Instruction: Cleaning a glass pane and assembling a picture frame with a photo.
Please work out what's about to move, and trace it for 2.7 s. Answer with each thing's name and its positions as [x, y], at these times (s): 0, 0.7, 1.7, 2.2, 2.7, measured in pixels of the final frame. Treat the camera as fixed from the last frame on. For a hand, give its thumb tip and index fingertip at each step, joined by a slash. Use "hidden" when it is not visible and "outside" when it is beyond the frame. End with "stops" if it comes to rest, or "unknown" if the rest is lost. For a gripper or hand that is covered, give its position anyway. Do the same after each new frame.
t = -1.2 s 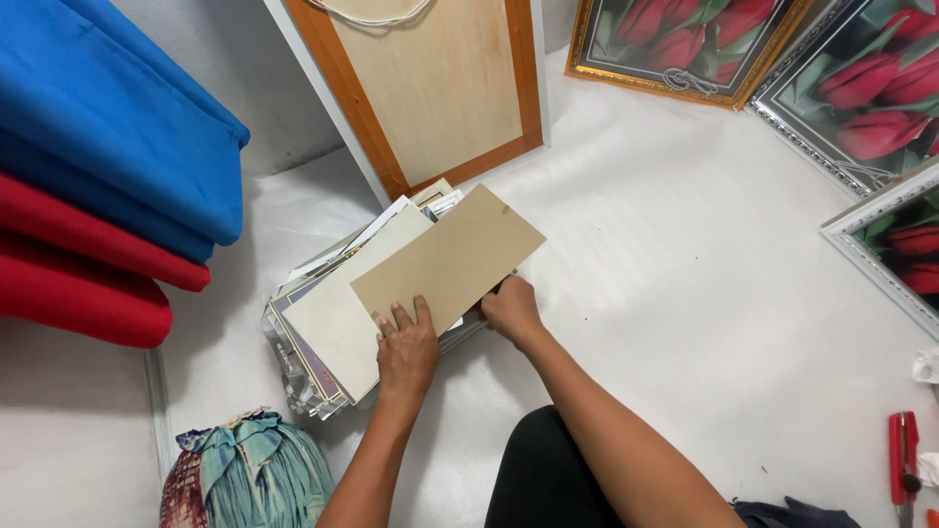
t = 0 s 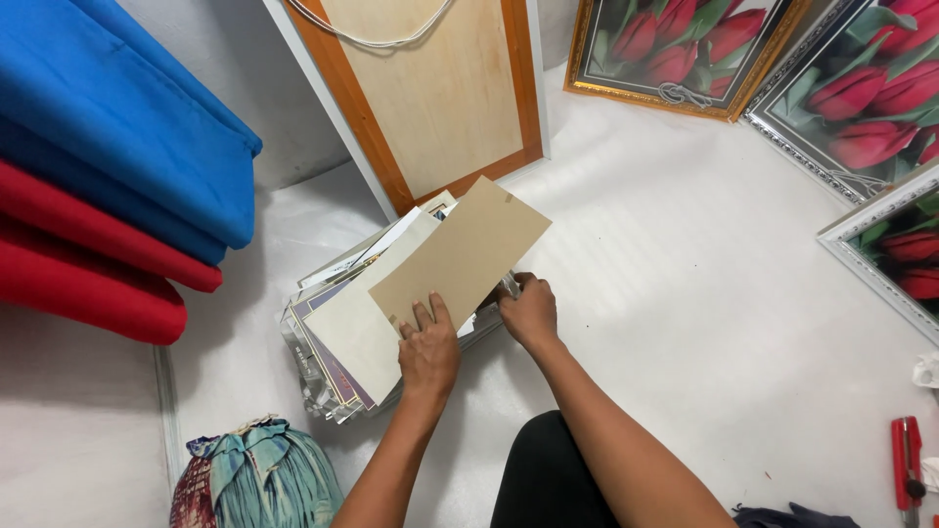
right hand: [503, 293]/[518, 281] [485, 294]/[494, 283] [464, 283]/[476, 268] [476, 291]/[474, 297] [481, 276]/[484, 281]

